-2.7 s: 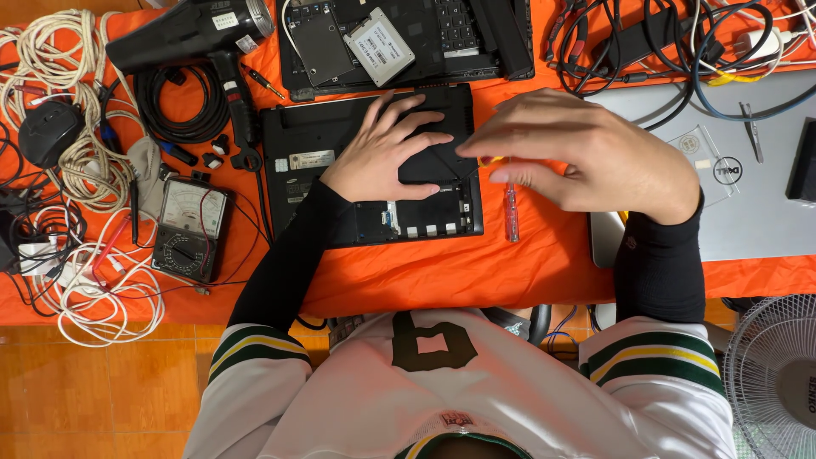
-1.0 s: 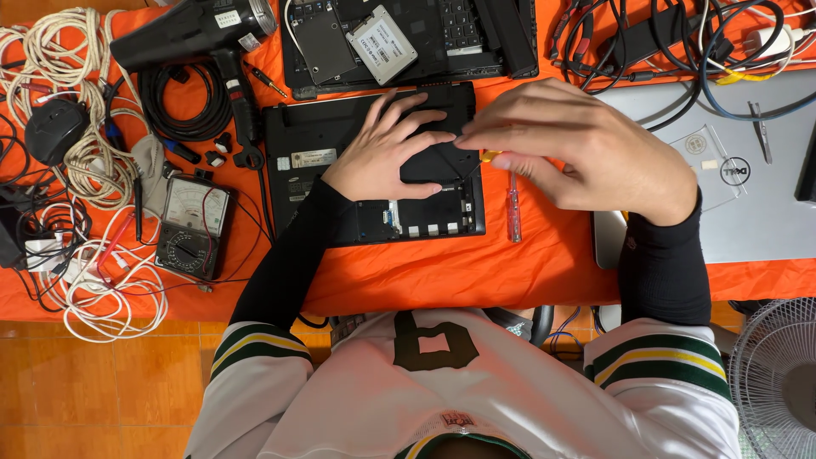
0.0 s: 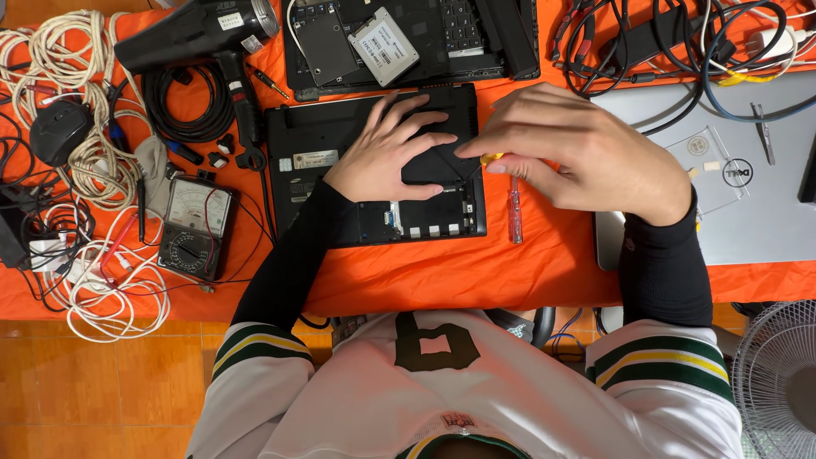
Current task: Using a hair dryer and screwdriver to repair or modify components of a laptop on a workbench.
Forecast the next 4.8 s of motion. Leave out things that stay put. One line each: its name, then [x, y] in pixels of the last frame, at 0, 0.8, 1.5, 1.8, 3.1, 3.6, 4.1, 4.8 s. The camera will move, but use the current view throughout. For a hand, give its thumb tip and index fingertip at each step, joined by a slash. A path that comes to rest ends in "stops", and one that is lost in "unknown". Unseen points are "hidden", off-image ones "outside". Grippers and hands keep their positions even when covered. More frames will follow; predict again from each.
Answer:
yellow and red handled screwdriver: [488, 159] [486, 168] [485, 179] [488, 161] [484, 174] stops
right hand: [500, 172]/[474, 159] [497, 180]/[472, 163] [497, 189]/[471, 172] [501, 174]/[475, 160] [497, 182]/[465, 167] [493, 177]/[464, 161] stops

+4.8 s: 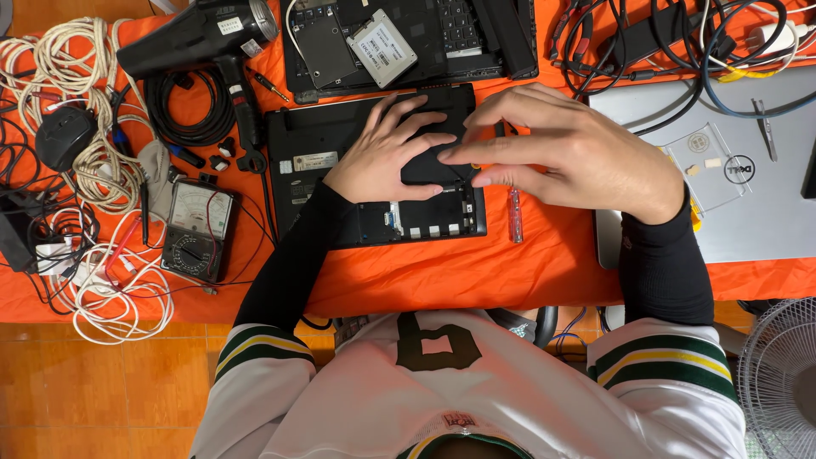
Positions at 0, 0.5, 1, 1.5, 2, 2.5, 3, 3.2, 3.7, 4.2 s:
right hand: [486, 177]/[455, 157] [490, 167]/[455, 148] [488, 169]/[457, 155] [490, 181]/[454, 163] [489, 178]/[455, 155] [503, 168]/[459, 149] [506, 165]/[461, 152] [498, 181]/[459, 165] [499, 167]/[461, 156] [487, 189]/[458, 166]

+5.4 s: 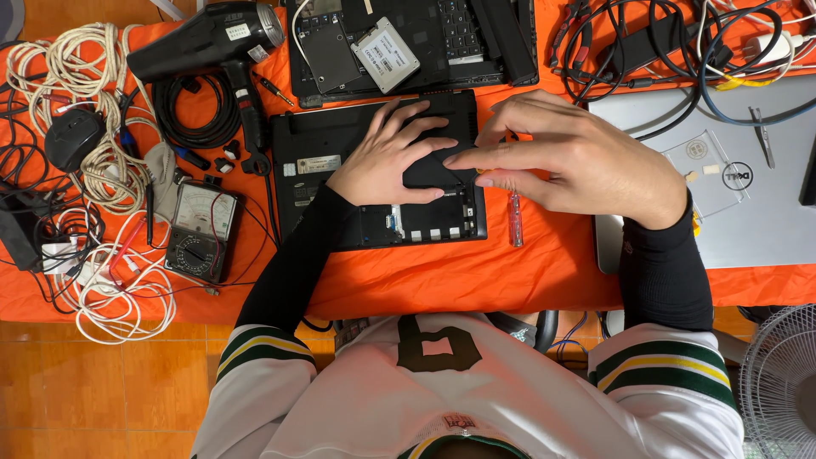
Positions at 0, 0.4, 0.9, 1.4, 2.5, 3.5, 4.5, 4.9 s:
right hand: [487, 190]/[459, 169] [499, 177]/[460, 166] [502, 171]/[460, 161] [499, 172]/[457, 161] [499, 177]/[459, 165] [495, 177]/[458, 164] [491, 188]/[450, 171] [479, 190]/[444, 173]

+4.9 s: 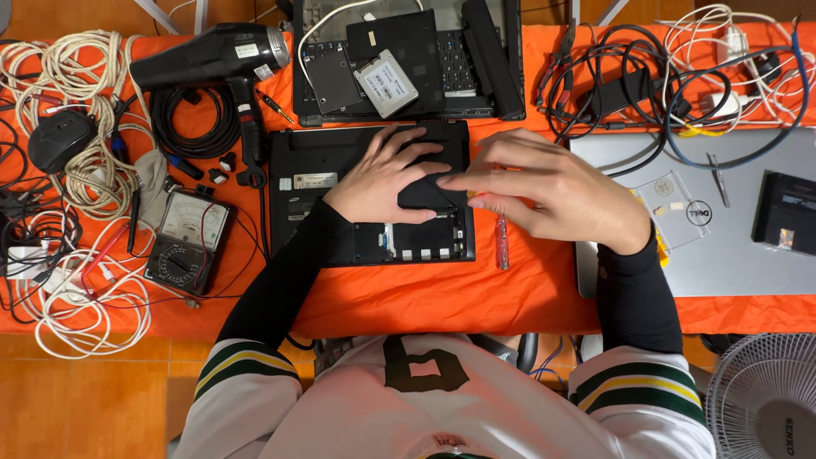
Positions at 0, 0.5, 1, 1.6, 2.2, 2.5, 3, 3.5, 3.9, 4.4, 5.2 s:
yellow and red handled screwdriver: [473, 195] [486, 196] [493, 196] [497, 194] [501, 190] [490, 191] [489, 189] [493, 186] [496, 189] [496, 199] [498, 189]
right hand: [478, 208]/[449, 188] [465, 207]/[462, 179] [481, 205]/[509, 177] [490, 197]/[518, 174] [495, 193]/[518, 168] [484, 195]/[513, 169] [480, 197]/[509, 168] [491, 191]/[511, 164] [486, 195]/[507, 175] [482, 195]/[510, 178] [494, 189]/[514, 167]

